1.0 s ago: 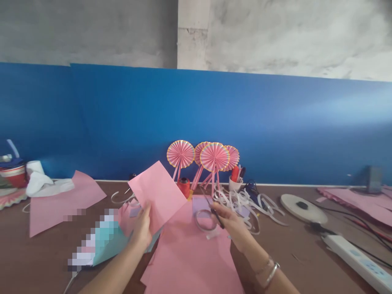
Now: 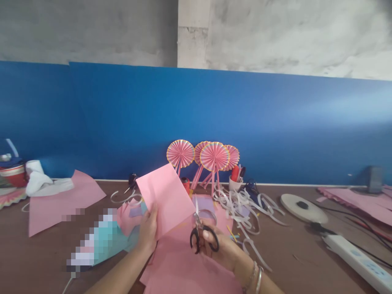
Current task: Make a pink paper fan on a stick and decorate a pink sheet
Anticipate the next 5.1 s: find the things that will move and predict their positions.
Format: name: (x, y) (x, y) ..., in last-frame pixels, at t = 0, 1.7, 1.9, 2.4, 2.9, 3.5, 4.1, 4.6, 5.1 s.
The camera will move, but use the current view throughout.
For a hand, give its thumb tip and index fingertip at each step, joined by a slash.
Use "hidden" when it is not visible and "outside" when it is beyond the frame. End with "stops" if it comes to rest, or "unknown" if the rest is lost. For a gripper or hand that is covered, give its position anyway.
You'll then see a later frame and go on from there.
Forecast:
pink paper sheet: (166, 199) (170, 200) (175, 205) (172, 202) (171, 202) (177, 206) (185, 213) (183, 211) (183, 211)
black-handled scissors: (200, 229) (203, 227) (205, 227) (205, 223) (204, 223) (205, 220) (211, 217) stops
left hand: (157, 203)/(159, 199) (161, 204)/(163, 203) (164, 206)/(168, 210) (163, 205)/(165, 205) (163, 206)/(164, 206) (167, 207)/(170, 208) (176, 213)/(178, 215) (174, 210)/(177, 215) (173, 211)/(177, 214)
right hand: (205, 234)/(198, 230) (203, 229)/(200, 233) (206, 226)/(203, 230) (206, 220)/(206, 225) (204, 223)/(204, 221) (206, 218)/(202, 224) (210, 214)/(202, 211) (208, 216)/(204, 214) (206, 217)/(205, 215)

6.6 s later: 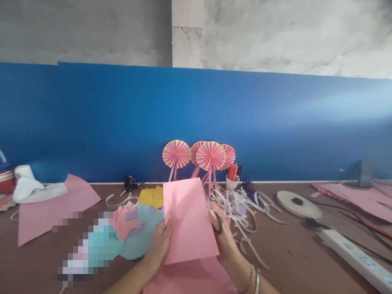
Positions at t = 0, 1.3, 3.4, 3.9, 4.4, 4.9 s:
pink paper sheet: (189, 220) hidden (177, 241) (180, 254) (184, 255) (190, 253)
black-handled scissors: (212, 214) (223, 219) (229, 224) stops
thin white tape roll: hidden (204, 219) hidden (210, 213) (211, 210) (212, 204)
right hand: (210, 211)/(205, 209) (225, 220)/(226, 220) (206, 235)/(199, 239) (205, 224)/(200, 214) (208, 231)/(205, 216) (214, 216)/(210, 216)

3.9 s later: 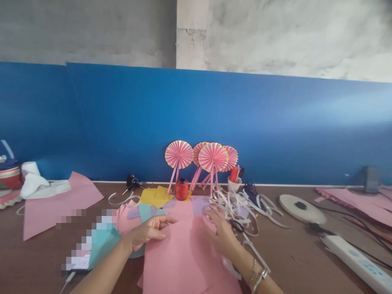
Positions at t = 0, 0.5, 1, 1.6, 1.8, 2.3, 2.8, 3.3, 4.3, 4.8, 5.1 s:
pink paper sheet: (183, 253) (185, 255) (192, 254) (188, 257) stops
thin white tape roll: (211, 214) (212, 211) (213, 206) (197, 222) (197, 217) (201, 222) (212, 211) (211, 213) (215, 206) hidden hidden
white tape strip: hidden hidden hidden hidden hidden (185, 221) (182, 214) (181, 219) (181, 209) (188, 232) (180, 205)
left hand: (167, 238)/(176, 223) (170, 228)/(180, 218) (192, 260)/(196, 239) (188, 237)/(195, 218) (187, 236)/(194, 217) (177, 222)/(179, 225) (159, 210)/(157, 215) (155, 218)/(155, 221) (158, 207)/(158, 212) (149, 193)/(151, 195) (159, 196)/(161, 198)
right hand: (206, 225)/(202, 215) (209, 232)/(206, 217) (216, 218)/(211, 217) (198, 232)/(191, 218) (197, 232)/(190, 228) (195, 228)/(200, 232) (213, 216)/(206, 213) (213, 220)/(205, 218) (216, 211)/(209, 209) (235, 205)/(232, 202) (209, 219)/(203, 209)

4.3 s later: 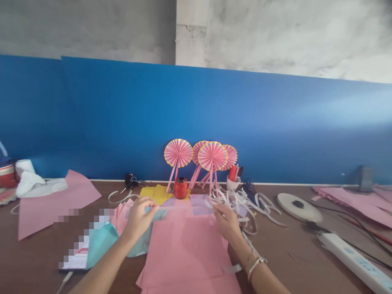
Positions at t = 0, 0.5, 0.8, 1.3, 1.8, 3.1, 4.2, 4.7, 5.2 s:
white tape strip: (181, 207) (187, 231) (179, 204) (178, 211) (178, 210) (179, 216) (183, 220) (184, 228) (185, 227)
left hand: (157, 206)/(157, 210) (149, 192)/(150, 194) (159, 195)/(161, 197) (151, 197)/(152, 200) (156, 212)/(155, 216) (155, 214)/(155, 218) (157, 220)/(157, 224) unknown
right hand: (215, 210)/(208, 207) (235, 204)/(231, 201) (209, 218)/(203, 208) (203, 219)/(202, 226) (213, 208)/(209, 206) (207, 216)/(202, 216) (210, 217)/(209, 208) (211, 223)/(208, 213) (212, 225)/(208, 214)

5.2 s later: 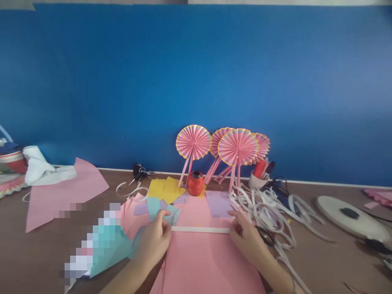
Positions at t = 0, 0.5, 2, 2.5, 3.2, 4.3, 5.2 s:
pink paper sheet: (205, 263) (205, 263) (205, 263) (205, 263) (205, 265) (212, 274) (206, 265)
white tape strip: (200, 229) (200, 229) (199, 229) (199, 229) (200, 230) (202, 229) (195, 221)
left hand: (164, 229)/(170, 218) (166, 228)/(170, 217) (166, 228)/(170, 218) (166, 228)/(170, 218) (167, 229)/(171, 221) (171, 231)/(175, 229) (175, 218)/(170, 231)
right hand: (233, 230)/(228, 216) (233, 231)/(227, 215) (235, 232)/(227, 215) (234, 232)/(227, 215) (235, 232)/(230, 214) (232, 231)/(224, 224) (209, 221)/(209, 226)

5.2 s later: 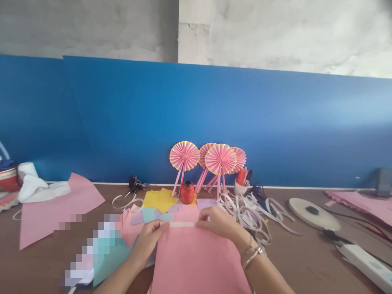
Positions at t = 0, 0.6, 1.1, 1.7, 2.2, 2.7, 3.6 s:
pink paper sheet: (197, 260) (197, 255) (199, 265) (201, 256) (195, 267) stops
white tape strip: (187, 225) (192, 216) (196, 229) (191, 217) (210, 228) (211, 226) (208, 225)
left hand: (170, 222)/(166, 236) (167, 218)/(163, 232) (175, 226)/(173, 238) (175, 227)/(172, 229) (180, 230)/(176, 235) (180, 231)/(178, 236) (181, 232)/(177, 239)
right hand: (199, 223)/(200, 228) (227, 209)/(225, 215) (186, 231)/(184, 236) (217, 211)/(213, 216) (181, 228)/(178, 234) (182, 230)/(178, 238) (183, 235)/(178, 240)

